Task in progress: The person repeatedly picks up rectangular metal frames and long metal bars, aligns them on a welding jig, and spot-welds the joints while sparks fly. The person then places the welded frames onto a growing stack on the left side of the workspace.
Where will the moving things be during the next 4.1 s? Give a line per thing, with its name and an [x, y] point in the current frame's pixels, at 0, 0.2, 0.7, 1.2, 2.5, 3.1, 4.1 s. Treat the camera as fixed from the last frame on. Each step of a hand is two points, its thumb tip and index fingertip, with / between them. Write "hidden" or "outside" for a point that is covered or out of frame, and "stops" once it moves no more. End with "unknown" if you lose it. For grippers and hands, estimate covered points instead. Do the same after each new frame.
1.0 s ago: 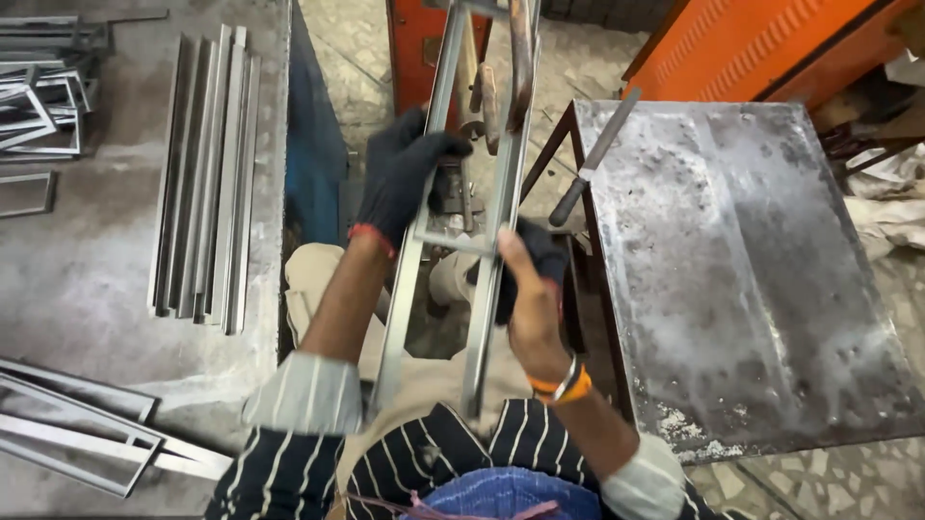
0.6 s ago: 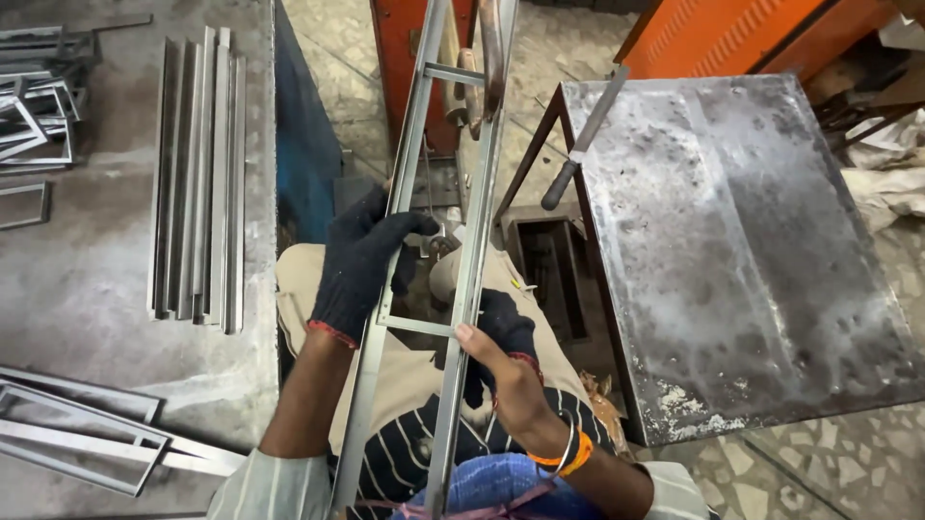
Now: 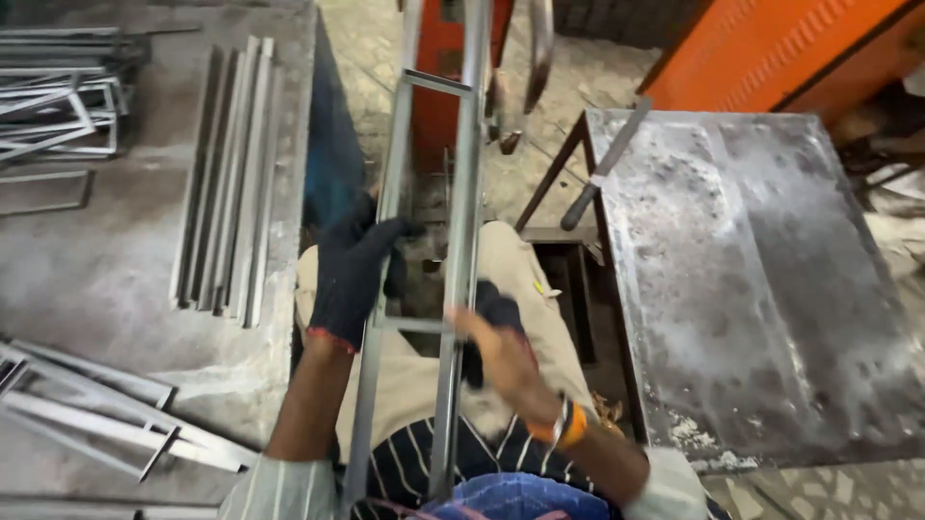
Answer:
ladder-shaped welded metal frame: [426, 205] [313, 195] [36, 361] outside [17, 505] hidden hidden
flat metal jig plate with thin rod: [461, 267] [381, 220] [262, 360] [250, 322] [375, 224] [419, 183] [429, 171]
long metal bar: [266, 198] [266, 198] [266, 198] [266, 198] [281, 175] [394, 156] [407, 161]
left hand: [397, 221]/[394, 182] [320, 207]/[330, 199] [121, 345]/[118, 350] outside [300, 255]/[275, 244] [405, 176]/[409, 175] [400, 244]/[416, 255]
right hand: [470, 319]/[453, 305] [385, 254]/[404, 258] [300, 369]/[337, 365] [278, 335]/[279, 337] [378, 253]/[366, 258] [428, 220]/[426, 223] [429, 189]/[433, 229]

